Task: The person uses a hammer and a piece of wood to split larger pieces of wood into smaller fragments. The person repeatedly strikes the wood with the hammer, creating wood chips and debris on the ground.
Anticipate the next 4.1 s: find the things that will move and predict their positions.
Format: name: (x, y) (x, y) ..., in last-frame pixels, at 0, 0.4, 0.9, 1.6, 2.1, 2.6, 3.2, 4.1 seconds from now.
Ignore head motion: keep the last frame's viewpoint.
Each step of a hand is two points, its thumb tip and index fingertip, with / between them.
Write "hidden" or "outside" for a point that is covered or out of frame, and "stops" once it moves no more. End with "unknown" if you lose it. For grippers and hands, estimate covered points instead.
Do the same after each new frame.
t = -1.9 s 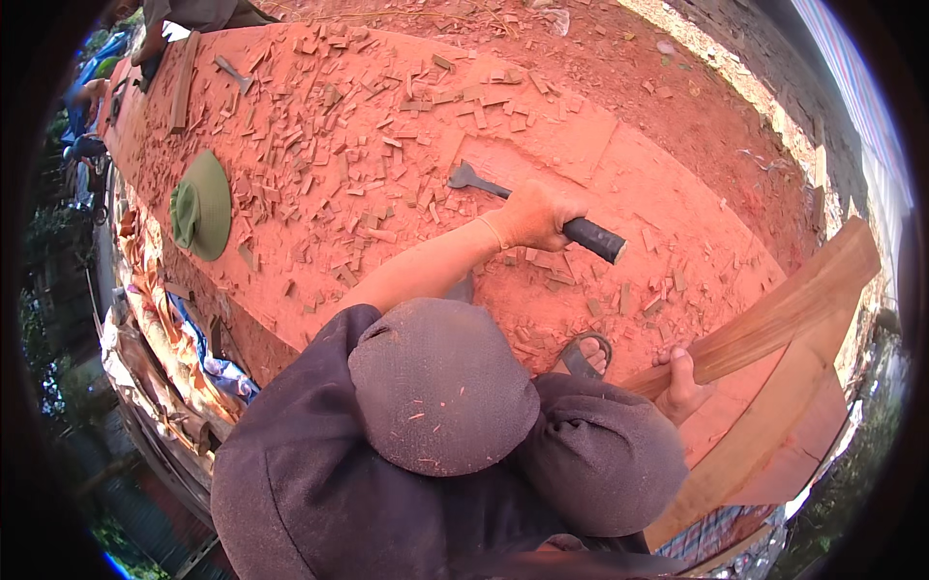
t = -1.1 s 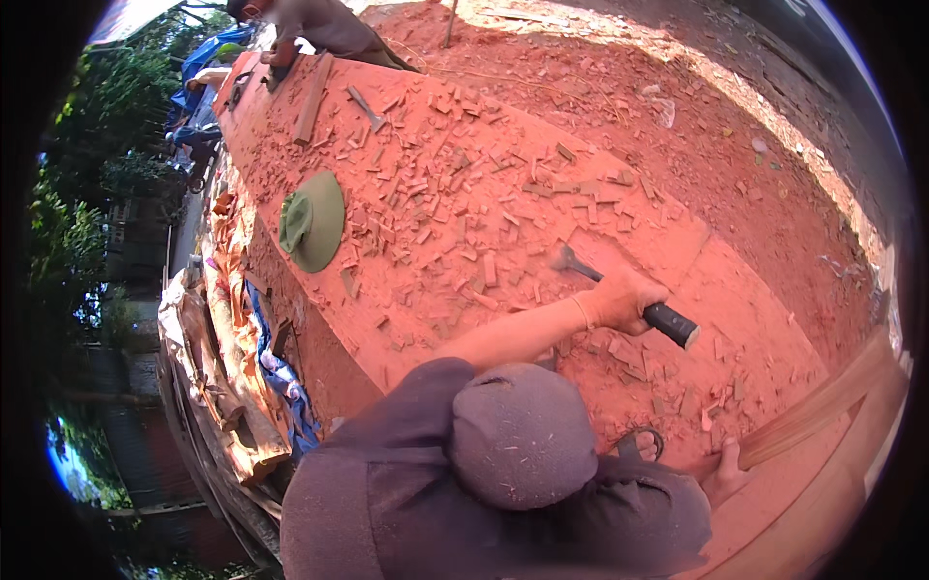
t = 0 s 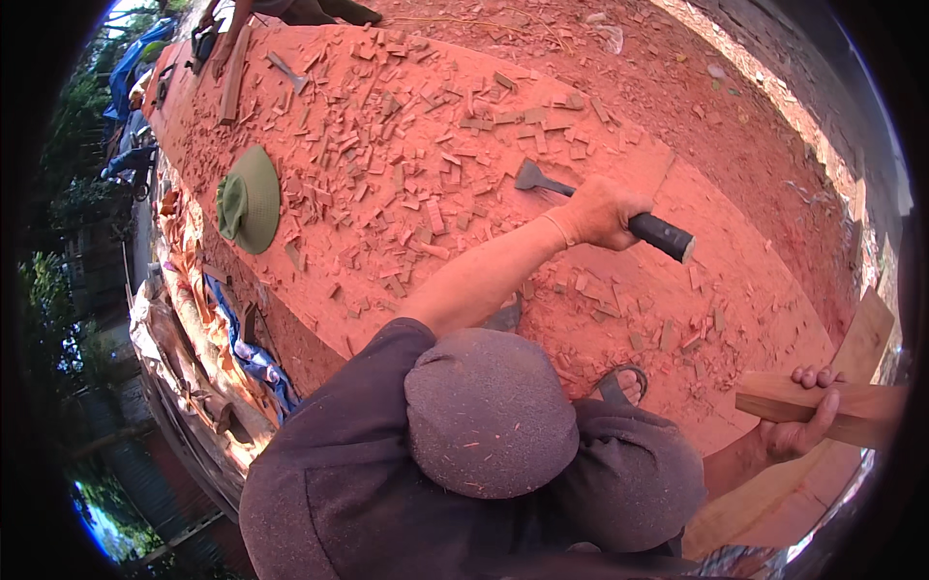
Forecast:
wide metal chisel with black handle: (602, 209) (601, 207) (592, 208) (591, 211) (599, 190) (595, 186) (586, 215) (575, 224)
long wooden striking stick: (835, 409) (704, 271) (697, 278) (694, 280) (762, 282) (827, 381) (843, 377) (827, 394)
left hand: (639, 230)/(631, 219) (638, 225)/(631, 214) (630, 229)/(625, 217) (628, 231)/(622, 221) (631, 206)/(625, 195) (630, 203)/(626, 191) (617, 237)/(615, 225) (607, 241)/(605, 229)
right hand: (831, 394)/(836, 374) (660, 338)/(673, 331) (654, 335)/(667, 331) (652, 348)/(664, 343) (682, 324)/(696, 315) (803, 330)/(805, 323) (790, 375)/(805, 363) (771, 395)/(786, 379)

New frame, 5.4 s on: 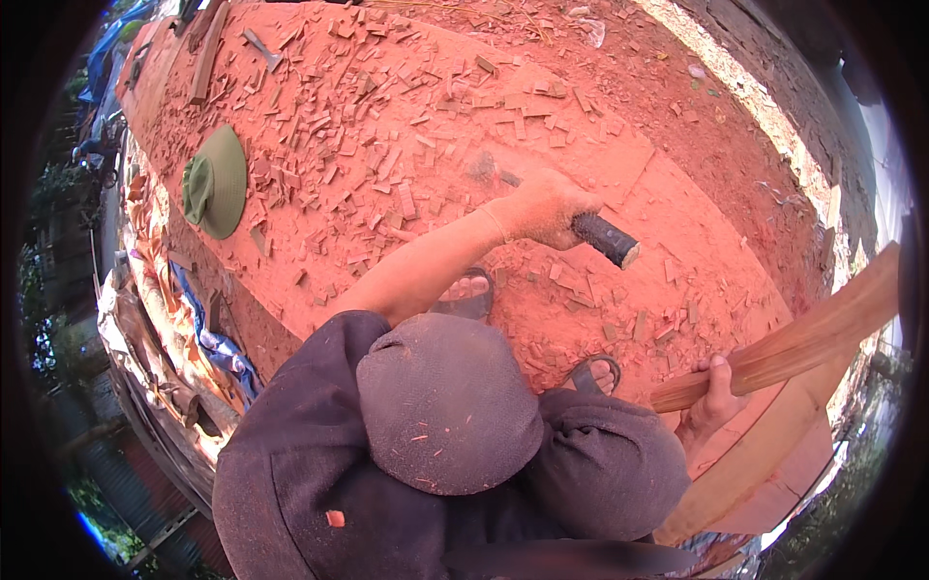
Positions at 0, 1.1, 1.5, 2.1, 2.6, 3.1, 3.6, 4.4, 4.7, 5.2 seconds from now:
wide metal chisel with black handle: (552, 207) (559, 174) (560, 172) (549, 195) (547, 193) (541, 191) (551, 171) (549, 167) (540, 177) (548, 145)
long wooden striking stick: (791, 351) (665, 243) (760, 301) (783, 316) (656, 248) (645, 255) (773, 329) (798, 320) (646, 252) (831, 353)
left hand: (576, 227)/(577, 215) (592, 191)/(587, 182) (596, 189)/(591, 179) (581, 213)/(582, 200) (581, 208)/(584, 196) (575, 208)/(573, 199) (585, 196)/(581, 185) (579, 190)/(576, 179) (568, 197)/(566, 186) (583, 160)/(577, 151)
right hand: (717, 361)/(727, 351) (626, 314)/(635, 307) (681, 288)/(696, 281) (715, 348)/(724, 340) (615, 320)/(630, 311) (606, 315)/(618, 310) (706, 347)/(714, 343) (723, 313)/(727, 305) (609, 306)/(619, 303) (835, 331)/(838, 313)

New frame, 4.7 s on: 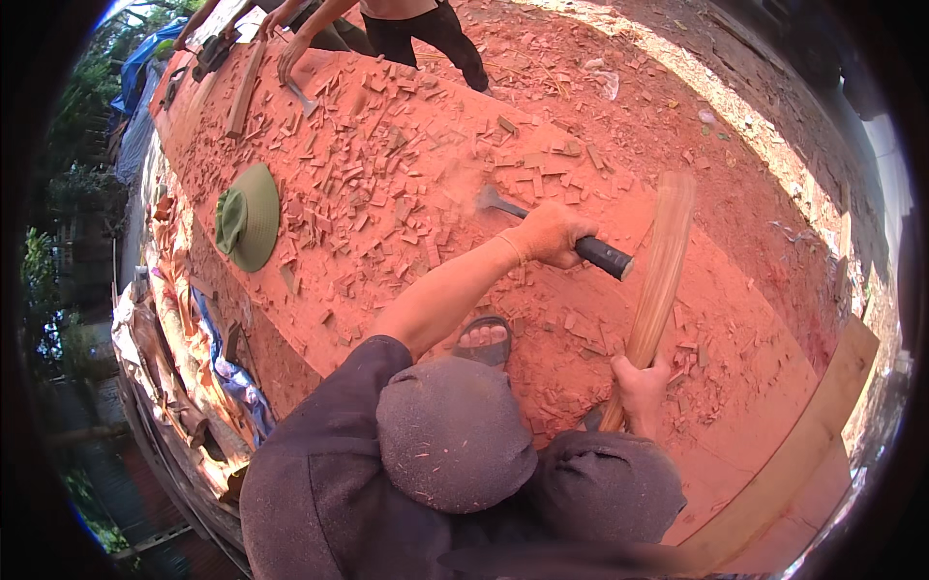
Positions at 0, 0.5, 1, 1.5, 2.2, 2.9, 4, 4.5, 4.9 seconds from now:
wide metal chisel with black handle: (556, 232) (564, 202) (559, 207) (549, 210) (547, 194) (543, 214) (536, 197) (536, 193) (486, 183)
long wooden striking stick: (655, 300) (831, 374) (787, 328) (695, 309) (654, 258) (747, 301) (747, 293) (698, 285) (614, 292)
left hand: (582, 251)/(580, 240) (595, 216)/(589, 207) (592, 225)/(586, 215) (579, 230)/(572, 220) (579, 207)/(573, 197) (578, 234)/(572, 224) (567, 212)/(563, 202) (568, 210)/(566, 199) (516, 196)/(515, 184)
right hand: (620, 352)/(629, 349) (833, 352)/(836, 336) (724, 347)/(734, 337) (644, 354)/(651, 351) (619, 319)/(630, 309) (684, 332)/(689, 329) (679, 329)/(688, 323) (639, 321)/(645, 321) (592, 341)/(600, 337)

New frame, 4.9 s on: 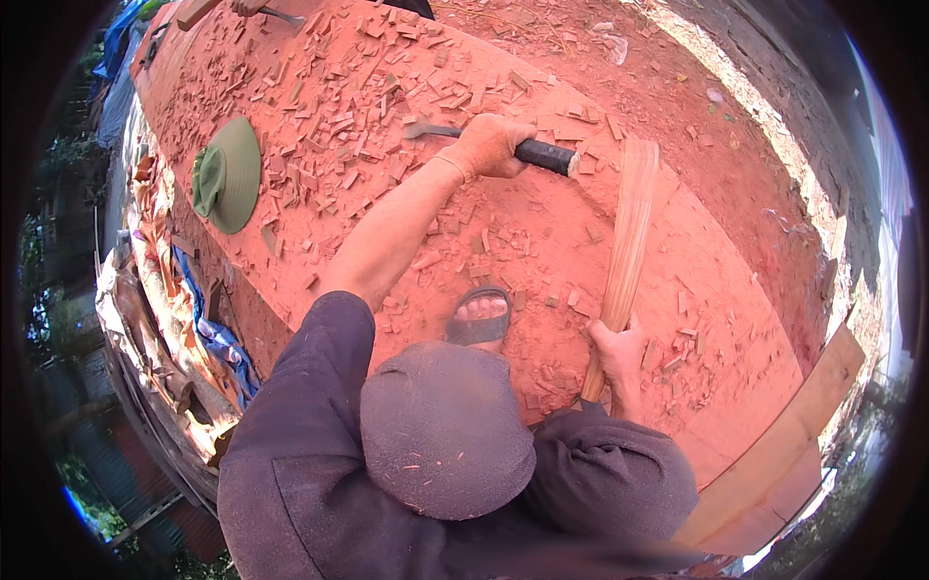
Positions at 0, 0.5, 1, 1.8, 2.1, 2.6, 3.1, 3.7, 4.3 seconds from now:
wide metal chisel with black handle: (492, 142) (567, 216) (562, 208) (539, 235) (603, 318) (634, 330) (598, 313) (644, 285) (700, 337)
long wooden striking stick: (621, 271) (717, 343) (664, 269) (695, 303) (711, 353) (714, 371) (706, 362) (658, 376) (666, 411)
left hand: (525, 159)/(524, 146) (603, 240)/(599, 227) (600, 231)/(595, 217) (576, 254)/(570, 243) (618, 353)/(619, 336) (643, 359)/(649, 343) (619, 337)/(621, 323) (664, 316)/(671, 307) (717, 368)/(724, 357)
right hand: (595, 320)/(602, 315) (667, 375)/(670, 375) (621, 331)/(635, 325) (634, 355)/(645, 350) (651, 383)/(660, 380) (661, 394)/(658, 393) (649, 391)/(650, 389) (624, 407)/(621, 405) (630, 423)/(627, 425)

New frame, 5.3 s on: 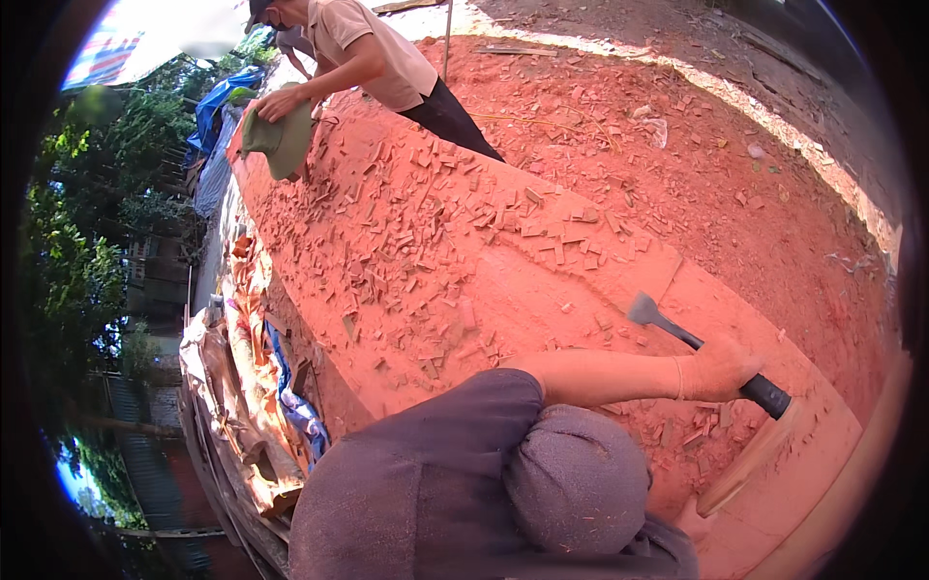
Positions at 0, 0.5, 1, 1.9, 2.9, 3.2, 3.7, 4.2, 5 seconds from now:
wide metal chisel with black handle: (711, 355) (667, 329) (671, 327) (671, 327) (671, 327) (671, 327) (671, 327) (666, 327) (640, 326)
long wooden striking stick: (740, 468) (742, 445) (747, 438) (722, 458) (716, 461) (716, 461) (716, 461) (729, 459) (716, 456)
green bucket hat: (279, 133) (279, 133) (279, 133) hidden hidden hidden outside stops
left hand: (740, 393)/(740, 371) (668, 342)/(672, 313) (358, 164)/(339, 148) unknown
right hand: (698, 494)/(709, 500) (739, 456)/(755, 455) (746, 452)/(760, 451) (732, 483)/(749, 486) unknown

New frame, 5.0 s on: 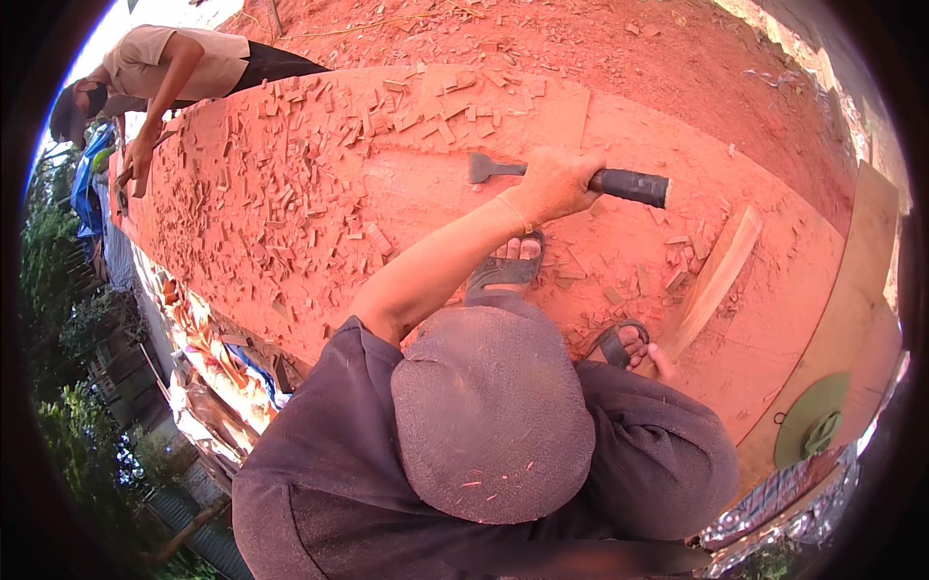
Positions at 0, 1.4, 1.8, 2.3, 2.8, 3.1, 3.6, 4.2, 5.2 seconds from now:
wide metal chisel with black handle: (569, 177) (681, 193) (677, 197) (674, 191) (669, 190) (665, 191) (666, 190) (651, 193) (653, 182)
long wooden striking stick: (707, 293) (816, 368) (838, 423) (827, 400) (831, 390) (752, 288) (771, 279) (755, 277) (848, 372)
left hand: (605, 187)/(597, 177) (706, 208)/(698, 199) (706, 210)/(696, 201) (702, 207)/(690, 197) (698, 204)/(687, 193) (697, 203)/(686, 193) (693, 208)/(684, 197) (684, 209)/(675, 201) (682, 198)/(674, 187)
right hand: (651, 348)/(644, 351) (791, 360)/(798, 351) (844, 398)/(847, 382) (807, 383)/(816, 372) (810, 377)/(813, 366) (720, 331)/(729, 324) (755, 322)/(762, 317) (724, 321)/(735, 313) (823, 331)/(823, 326)

